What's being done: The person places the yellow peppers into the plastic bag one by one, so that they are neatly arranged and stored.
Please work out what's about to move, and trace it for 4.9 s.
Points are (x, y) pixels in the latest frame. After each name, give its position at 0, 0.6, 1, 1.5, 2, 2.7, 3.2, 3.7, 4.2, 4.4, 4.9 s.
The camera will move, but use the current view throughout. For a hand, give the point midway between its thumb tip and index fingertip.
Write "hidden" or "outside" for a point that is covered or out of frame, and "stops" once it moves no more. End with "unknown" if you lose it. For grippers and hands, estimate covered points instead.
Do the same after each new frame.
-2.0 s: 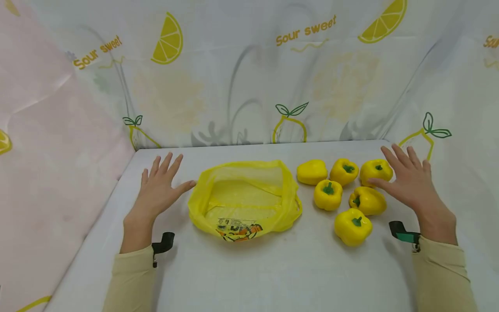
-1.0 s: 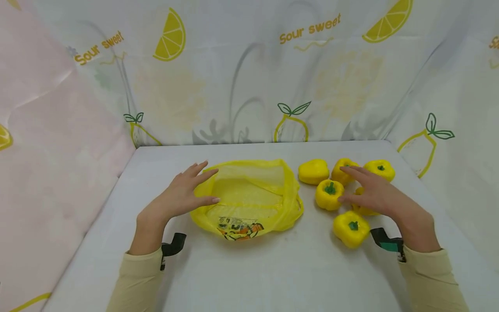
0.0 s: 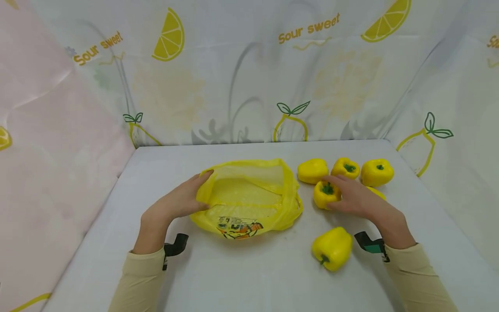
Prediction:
yellow bell pepper: (327, 194) (325, 188) (312, 182) (287, 185) (253, 182) (233, 185) stops
yellow plastic bag: (246, 199) (247, 199) (249, 199) (250, 199) (252, 201) (257, 203) stops
right hand: (320, 193) (320, 187) (305, 184) (281, 187) (247, 182) (230, 183) (227, 186) (245, 188) (280, 200) (292, 200) (307, 221)

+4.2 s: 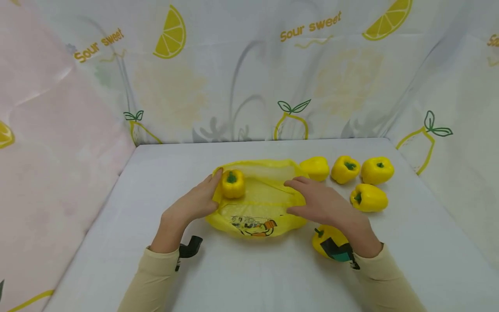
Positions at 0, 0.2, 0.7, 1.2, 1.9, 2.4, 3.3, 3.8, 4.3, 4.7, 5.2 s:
yellow bell pepper: (330, 242) (330, 242) (330, 242) (334, 244) (320, 241) (299, 223) (258, 187) (255, 182) stops
right hand: (282, 198) (294, 197) (309, 219) (315, 242) (308, 238) (291, 222) (253, 187) (251, 181) (275, 164) (307, 160) (312, 168)

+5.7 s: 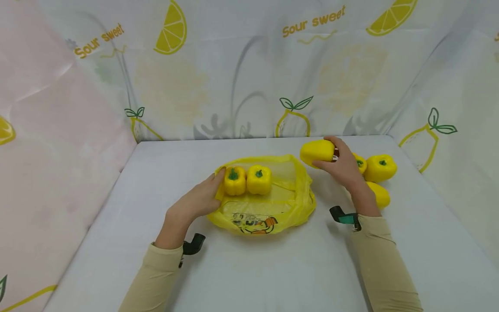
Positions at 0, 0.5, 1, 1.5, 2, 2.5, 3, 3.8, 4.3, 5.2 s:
yellow bell pepper: (317, 153) (292, 169) (283, 179) stops
yellow bell pepper: (358, 164) (358, 164) (358, 164) (358, 164) (348, 166) (340, 170) (322, 159) (236, 203) stops
right hand: (315, 149) (286, 168) (274, 179) (308, 154) (342, 163) (334, 166) (317, 155) (230, 201) (222, 205) (307, 188)

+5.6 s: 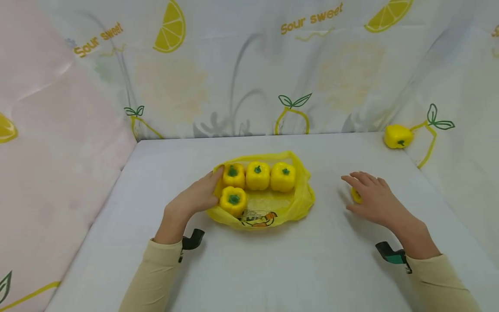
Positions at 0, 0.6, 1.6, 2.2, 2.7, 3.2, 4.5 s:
yellow bell pepper: (365, 192) (368, 193) (324, 179) (270, 192) (259, 201) stops
right hand: (341, 192) (359, 195) (313, 180) (260, 195) (249, 203) (268, 185) (390, 132)

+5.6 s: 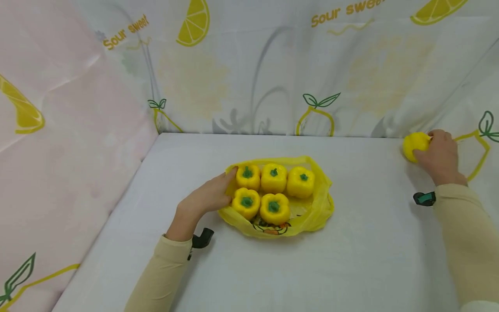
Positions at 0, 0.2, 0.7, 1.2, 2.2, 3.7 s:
yellow bell pepper: (417, 147) (414, 147) (407, 151) (393, 154) (337, 169) (301, 204)
right hand: (423, 144) (417, 145) (405, 148) (391, 148) (331, 170) (298, 206)

